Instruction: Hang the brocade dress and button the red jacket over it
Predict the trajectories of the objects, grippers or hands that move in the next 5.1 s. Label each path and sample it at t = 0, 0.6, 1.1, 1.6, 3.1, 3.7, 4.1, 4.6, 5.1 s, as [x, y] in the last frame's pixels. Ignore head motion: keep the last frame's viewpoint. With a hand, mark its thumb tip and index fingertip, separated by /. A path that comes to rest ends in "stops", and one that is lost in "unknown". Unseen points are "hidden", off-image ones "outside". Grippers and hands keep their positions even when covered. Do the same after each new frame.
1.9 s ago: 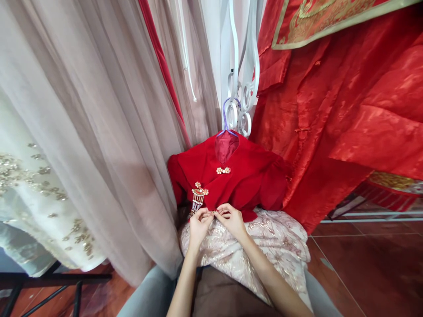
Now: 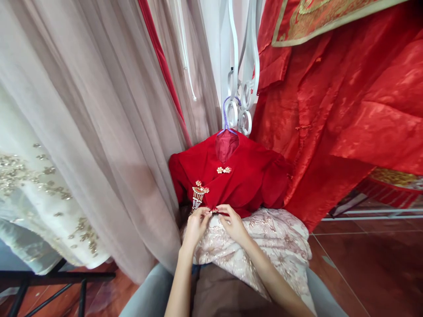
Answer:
red velvet jacket: [228, 178] [229, 177] [229, 176] [228, 176] [229, 178] [232, 177] [229, 163] [227, 157] [217, 170]
pale pink brocade dress: [251, 245] [251, 245] [251, 245] [251, 245] [251, 245] [251, 245] [251, 245] [251, 245] [239, 225]
left hand: [211, 214]/[211, 212] [209, 214]/[211, 212] [212, 214]/[211, 215] [213, 212]/[211, 212] [227, 172]/[226, 171] [228, 172]/[226, 175] [198, 163]/[203, 163] [180, 165]/[178, 149] [182, 168]/[182, 169]
right hand: [220, 216]/[218, 209] [219, 216]/[217, 211] [219, 216]/[216, 211] [215, 212]/[216, 210] [215, 223]/[216, 220] [230, 203]/[228, 194] [230, 173]/[251, 160] [252, 153]/[273, 143] [266, 156]/[266, 162]

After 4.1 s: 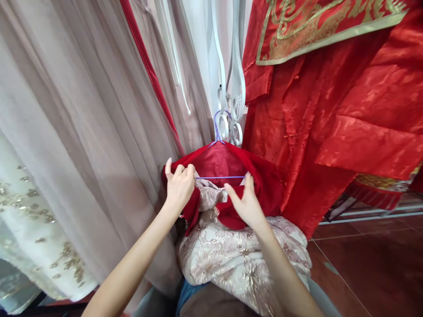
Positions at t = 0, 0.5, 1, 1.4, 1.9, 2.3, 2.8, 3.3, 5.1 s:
red velvet jacket: [221, 174] [219, 168] [210, 182] [213, 183] [213, 183] [213, 183] [213, 183] [213, 183] [214, 188]
pale pink brocade dress: [241, 252] [241, 252] [233, 238] [234, 236] [237, 238] [240, 248] [242, 245] stops
left hand: [192, 175]/[197, 175] [174, 177]/[172, 162] [176, 180]/[176, 181] [165, 166]/[173, 163] [171, 165]/[172, 163] [163, 201]/[163, 199] [188, 169]/[189, 171] [187, 166]/[187, 168] [194, 193]/[193, 191]
right hand: [224, 184]/[243, 169] [245, 162]/[264, 152] [257, 165]/[259, 170] [263, 162]/[261, 160] [268, 158]/[267, 159] [280, 181]/[281, 181] [287, 173]/[289, 174] [290, 170]/[292, 171] [249, 185]/[246, 187]

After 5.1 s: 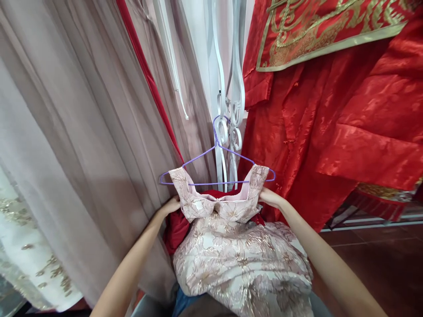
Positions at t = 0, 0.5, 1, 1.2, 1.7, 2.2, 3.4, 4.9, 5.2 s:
red velvet jacket: [213, 194] [214, 193] [217, 185] [217, 186] [220, 181] [222, 175] [222, 177] [221, 174] [223, 179]
left hand: [193, 198]/[192, 196] [183, 200]/[181, 201] [178, 170]/[181, 174] [178, 176]/[185, 175] [180, 178]/[179, 172] [182, 175]/[183, 165] [170, 176]/[163, 175] [188, 183]/[184, 186] [193, 188]/[190, 191]
right hand: [248, 191]/[246, 193] [243, 198]/[242, 197] unknown

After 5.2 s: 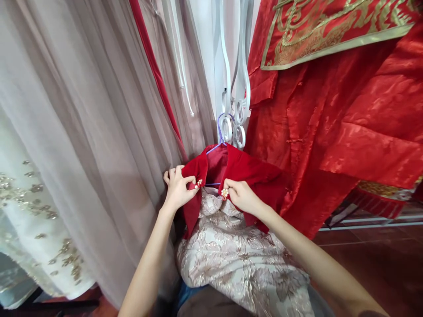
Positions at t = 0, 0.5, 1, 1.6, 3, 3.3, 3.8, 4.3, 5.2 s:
red velvet jacket: [228, 176] [225, 185] [226, 184] [224, 184] [224, 183] [224, 183] [224, 185] [225, 188] [224, 190]
left hand: [197, 185]/[194, 188] [216, 192]/[215, 191] [218, 191]/[216, 186] [218, 193]/[219, 189] [219, 193]/[221, 194] [221, 193]/[223, 194] [216, 189]/[216, 190] [214, 192]/[221, 195] [209, 201]/[211, 210]
right hand: [231, 189]/[229, 193] [227, 194]/[231, 187] [227, 192]/[229, 189] [227, 190]/[227, 187] [225, 189]/[219, 186] [226, 188]/[220, 187] [226, 194]/[229, 183] [232, 205]/[234, 201] [220, 224]/[224, 221]

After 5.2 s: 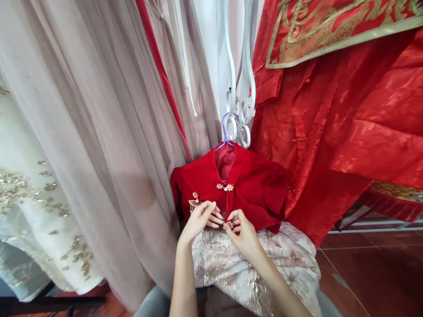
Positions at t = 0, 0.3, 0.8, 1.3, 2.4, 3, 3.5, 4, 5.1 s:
left hand: [215, 200]/[216, 210] [202, 202]/[194, 205] [200, 201]/[196, 202] [198, 198]/[199, 198] [202, 201]/[197, 198] [204, 217]/[200, 220] [202, 222]/[200, 222] [208, 222]/[206, 221] [207, 224]/[205, 220]
right hand: [226, 223]/[229, 221] [227, 224]/[227, 222] [225, 224]/[221, 223] [204, 202]/[202, 198] [205, 201]/[201, 192] [216, 225]/[213, 219] [212, 222]/[211, 219] [212, 221]/[212, 221] [211, 221]/[206, 214]

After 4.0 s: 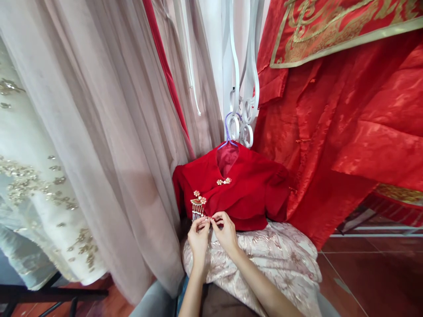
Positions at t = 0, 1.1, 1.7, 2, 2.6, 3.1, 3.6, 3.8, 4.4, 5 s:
left hand: [208, 220]/[206, 219] [208, 223]/[205, 219] [207, 222]/[207, 218] [206, 222]/[203, 218] [193, 220]/[192, 219] [207, 222]/[207, 220] [210, 225]/[208, 224] stops
right hand: [213, 219]/[213, 219] [212, 220]/[207, 212] [212, 219]/[206, 212] [212, 220]/[207, 216] [242, 215]/[237, 217] [215, 224]/[213, 218] [211, 222]/[212, 220] stops

